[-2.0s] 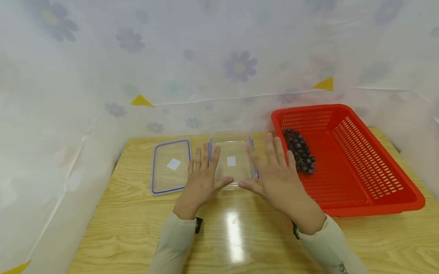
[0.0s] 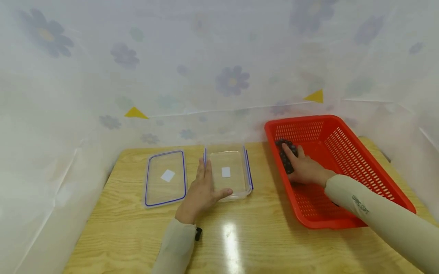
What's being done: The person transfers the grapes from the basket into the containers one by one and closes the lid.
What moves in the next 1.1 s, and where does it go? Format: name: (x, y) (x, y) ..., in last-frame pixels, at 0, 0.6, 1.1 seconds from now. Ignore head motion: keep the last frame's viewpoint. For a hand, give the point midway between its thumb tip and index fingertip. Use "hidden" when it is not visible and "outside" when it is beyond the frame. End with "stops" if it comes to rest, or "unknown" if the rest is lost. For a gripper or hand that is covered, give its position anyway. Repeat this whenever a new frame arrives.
right hand: (283, 161) (292, 158) (294, 156)

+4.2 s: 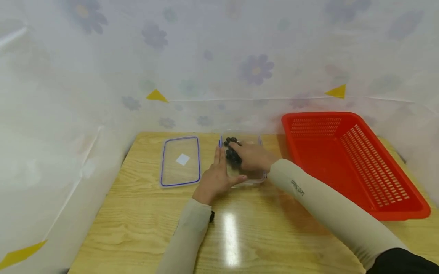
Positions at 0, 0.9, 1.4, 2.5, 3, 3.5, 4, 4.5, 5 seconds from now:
bunch of dark grapes: (237, 155) (241, 161) (243, 164) (243, 160) stops
clear plastic lid with blue rim: (182, 161) (182, 161) (182, 161) (181, 161) (183, 162) (182, 160) (182, 154) (183, 148) (181, 139)
left hand: (237, 161) (236, 162) (229, 157) (176, 156) (176, 155) unknown
right hand: (237, 154) (236, 152) (228, 145) (189, 152) (192, 150) (193, 147) (197, 139) (201, 136) (203, 131)

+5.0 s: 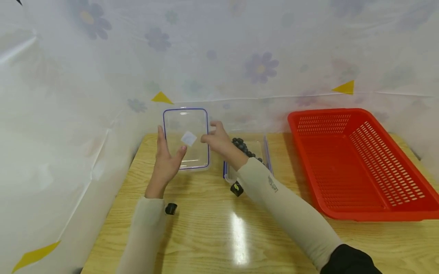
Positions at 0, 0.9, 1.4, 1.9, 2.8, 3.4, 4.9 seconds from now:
clear plastic lid with blue rim: (187, 139) (194, 123) (207, 122) (222, 130) (239, 141) (246, 147) (249, 151)
left hand: (174, 135) (168, 136) (182, 138) (201, 144) (217, 142) (225, 147) (230, 149)
right hand: (208, 130) (222, 128) (231, 123) (242, 127) (261, 145) (268, 142) (266, 148)

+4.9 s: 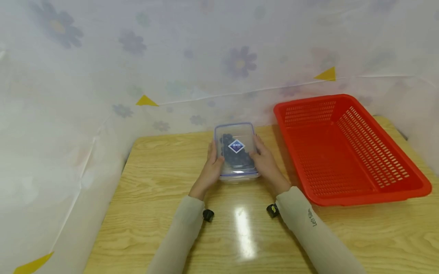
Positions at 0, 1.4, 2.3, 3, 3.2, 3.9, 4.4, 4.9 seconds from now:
right hand: (255, 143) (259, 143) (255, 139) (252, 140) (248, 139) (245, 136) stops

